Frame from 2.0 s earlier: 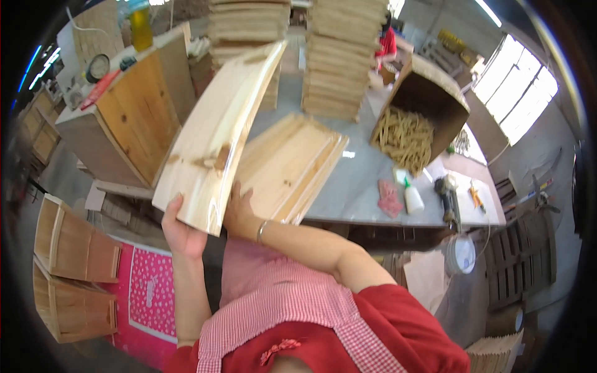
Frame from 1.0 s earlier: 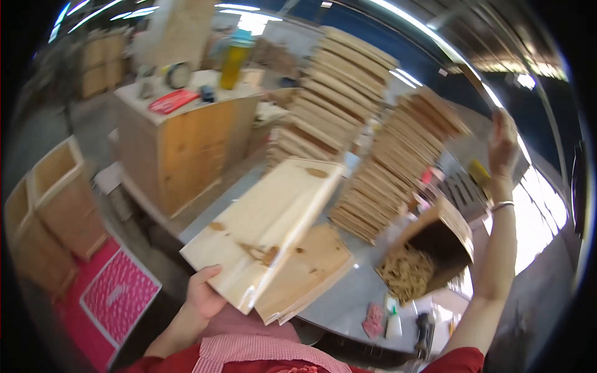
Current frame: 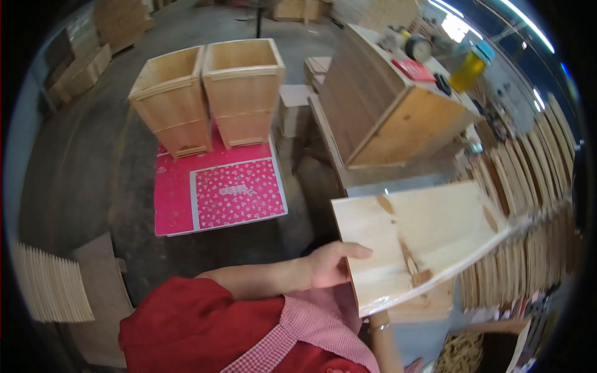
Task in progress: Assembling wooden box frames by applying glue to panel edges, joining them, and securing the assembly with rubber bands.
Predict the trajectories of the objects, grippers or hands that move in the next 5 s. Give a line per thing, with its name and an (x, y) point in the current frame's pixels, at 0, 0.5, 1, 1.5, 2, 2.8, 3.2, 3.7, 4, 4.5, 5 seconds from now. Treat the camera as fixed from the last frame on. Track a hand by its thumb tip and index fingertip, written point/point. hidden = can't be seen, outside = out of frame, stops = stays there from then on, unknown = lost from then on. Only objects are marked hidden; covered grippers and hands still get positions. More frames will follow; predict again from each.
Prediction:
wooden panel with large knots: (420, 242) (417, 235) (427, 256) (426, 264) (426, 263) (430, 280) (426, 274) (424, 273) (425, 274) (429, 271) (428, 265)
plain tapered wooden panel: (410, 320) (410, 320) (430, 321) (415, 322) (412, 314) (407, 306) (401, 305) stops
framed wooden panel with two knots: (424, 306) (444, 261) hidden hidden hidden (408, 221) stops
small thin plywood square: hidden hidden hidden hidden hidden hidden outside outside outside (475, 319) (470, 284)
left hand: (366, 252)/(378, 244) (330, 229)/(348, 223) (354, 247)/(367, 239) (367, 267)/(373, 247) (373, 276)/(378, 262) (367, 294)/(370, 289) (361, 282)/(368, 272) (373, 282)/(377, 268) (372, 284)/(376, 275) (367, 288)/(371, 281) (360, 282)/(363, 272)
right hand: (355, 281)/(368, 264) (348, 225)/(358, 210) (362, 331)/(380, 315) (356, 333)/(373, 316) unknown

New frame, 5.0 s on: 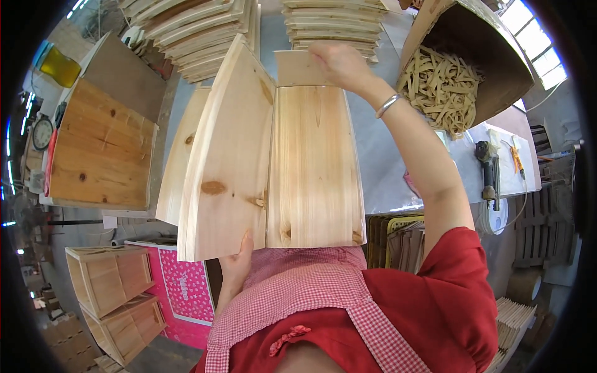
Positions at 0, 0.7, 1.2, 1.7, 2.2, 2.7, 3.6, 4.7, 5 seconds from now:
wooden panel with large knots: (233, 154) (246, 153) (251, 151) (252, 161) (252, 161) (252, 161) (258, 164) (253, 164) (253, 164)
pale tapered wooden panel: hidden hidden hidden hidden hidden (463, 158) (390, 153) (387, 145) (389, 139)
left hand: (247, 234)/(240, 225) (262, 240)/(256, 230) (264, 238)/(251, 222) (246, 259)/(217, 228) (217, 245)/(183, 215) (222, 70)/(218, 54) (281, 41)/(280, 32) (266, 29)/(256, 30) (157, 220)/(158, 222)
right hand: (314, 57)/(314, 54) (298, 51)/(302, 44) (297, 53)/(302, 46) unknown

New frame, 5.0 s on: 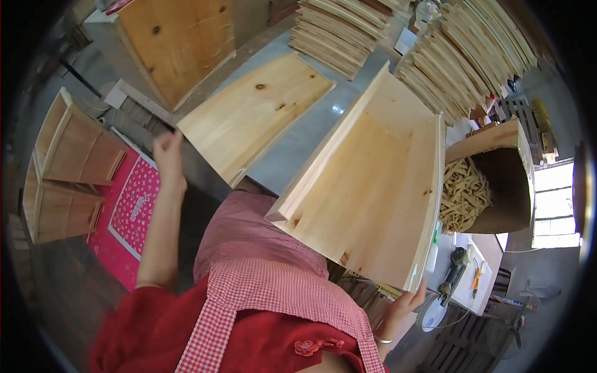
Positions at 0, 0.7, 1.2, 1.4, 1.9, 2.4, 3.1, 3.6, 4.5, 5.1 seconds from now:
wooden panel with large knots: (331, 145) (331, 145) (331, 145) (331, 145) (332, 136) (278, 207) (268, 192) (272, 207) (266, 205) hidden
framed wooden panel with two knots: (254, 112) (246, 61) (439, 129) (429, 146) (398, 162) (389, 166) (382, 169) (386, 170) (370, 167) hidden
pale tapered wooden panel: (418, 200) (372, 330) (372, 330) (372, 330) (372, 330) (372, 330) (387, 306) (392, 295) (383, 279) (383, 279)
left hand: (181, 128)/(176, 131) (221, 133)/(223, 103) (399, 214)/(431, 191) (392, 226)/(418, 205) (293, 224)/(304, 169) (291, 217)/(306, 173) (275, 198)/(291, 161) (281, 206)/(298, 169) (272, 200)/(285, 156) unknown
right hand: (416, 281)/(419, 268) (443, 289)/(467, 279) (443, 241)/(453, 213) (428, 244)/(434, 222) (402, 247)/(409, 223) (394, 249)/(403, 224) (379, 245)/(391, 233) (396, 279)/(429, 259) (415, 298)/(445, 252) (418, 230)/(431, 227)

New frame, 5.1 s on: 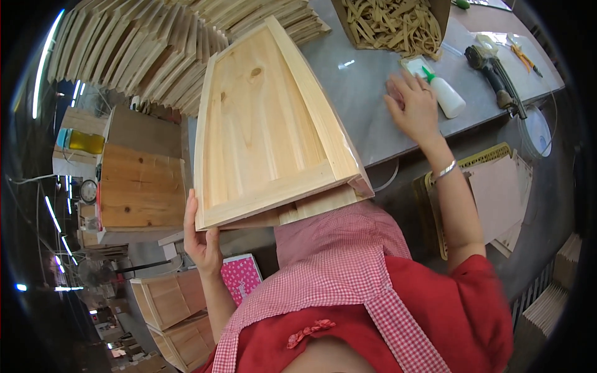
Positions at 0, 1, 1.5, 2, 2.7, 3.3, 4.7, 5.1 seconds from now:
wooden panel with large knots: hidden (255, 220) (247, 226) hidden hidden hidden (242, 224) (242, 224)
plain tapered wooden panel: (315, 205) (315, 205) (315, 205) (304, 211) hidden hidden (310, 198) (310, 198)
framed wooden panel with two knots: hidden (260, 128) (261, 118) (274, 113) (277, 124) (274, 119) (209, 171) (209, 171)
pink rag: (396, 93) (307, 84) (372, 104) (379, 99) (386, 94) (403, 104) stops
tan rubber band: hidden hidden hidden hidden hidden (377, 10) (260, 210) (291, 147)
right hand: (391, 93)/(397, 76) (319, 99)/(311, 75) (361, 83)/(362, 65) (312, 56)/(309, 49) (383, 99)/(384, 91) (371, 11)/(374, 10) (307, 230)/(335, 200) (413, 158)/(422, 162)

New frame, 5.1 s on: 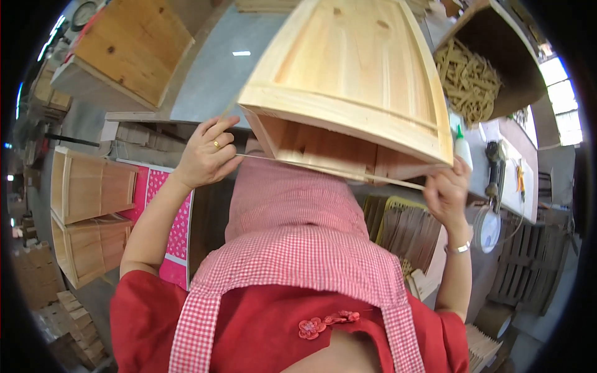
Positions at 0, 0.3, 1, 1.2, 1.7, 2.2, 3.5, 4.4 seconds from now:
framed wooden panel with two knots: (354, 65) (354, 65) (354, 65) (354, 65) (353, 45) (354, 48) (356, 71) (345, 76)
tan rubber band: (340, 98) (341, 96) (349, 80) (349, 87) (349, 86) (362, 45) (378, 31) (378, 31)
tan rubber band: hidden hidden hidden hidden hidden hidden (448, 72) (500, 69)
left hand: (236, 156)/(226, 154) (248, 166)/(253, 148) (260, 157)/(263, 143) (251, 158)/(255, 153) (428, 159)/(445, 146) (433, 169)/(457, 153) (245, 126)/(243, 91) (279, 158)/(205, 17)
right hand: (432, 179)/(437, 186) (396, 184)/(398, 180) (402, 140)/(409, 122) (411, 132)/(422, 119) (436, 89)/(439, 90) (425, 78)/(426, 81) (443, 69)/(447, 74) (486, 111)/(493, 106)

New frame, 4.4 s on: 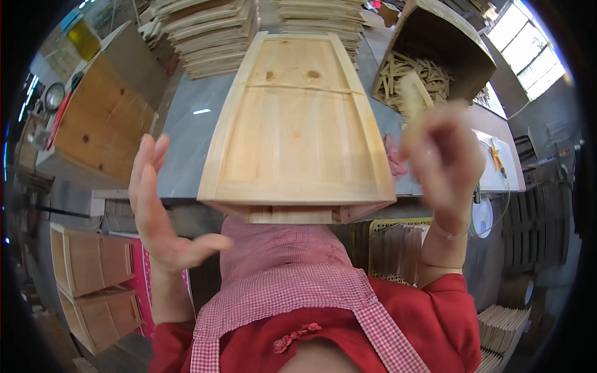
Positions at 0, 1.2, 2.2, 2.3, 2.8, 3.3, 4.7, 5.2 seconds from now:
plain tapered wooden panel: (291, 215) (291, 215) (291, 215) (291, 215) (291, 215) (291, 215) (275, 84) (286, 93)
framed wooden panel with two knots: (294, 121) (294, 121) (294, 121) (294, 121) (294, 121) (294, 121) (204, 33) hidden
tan rubber band: (298, 88) (298, 88) (298, 88) (298, 88) (298, 88) (298, 88) (281, 131) (270, 146)
tan rubber band: (415, 98) (281, 174) (303, 177) (303, 177) (303, 177) (303, 177) (263, 193) (258, 180)
left hand: (232, 243)/(148, 151) (212, 224)/(214, 218) (221, 252)/(232, 240) (218, 249)/(228, 237) (197, 233)/(198, 219) (194, 96)/(205, 107) (230, 92)/(212, 89) (215, 110)/(211, 110)
right hand: (411, 143)/(417, 136) (382, 216)/(387, 220) (344, 223)/(355, 210) (341, 224)/(347, 212) (388, 160)/(399, 145) (381, 82)/(378, 99) (347, 77)/(366, 57) (329, 111)/(343, 87)

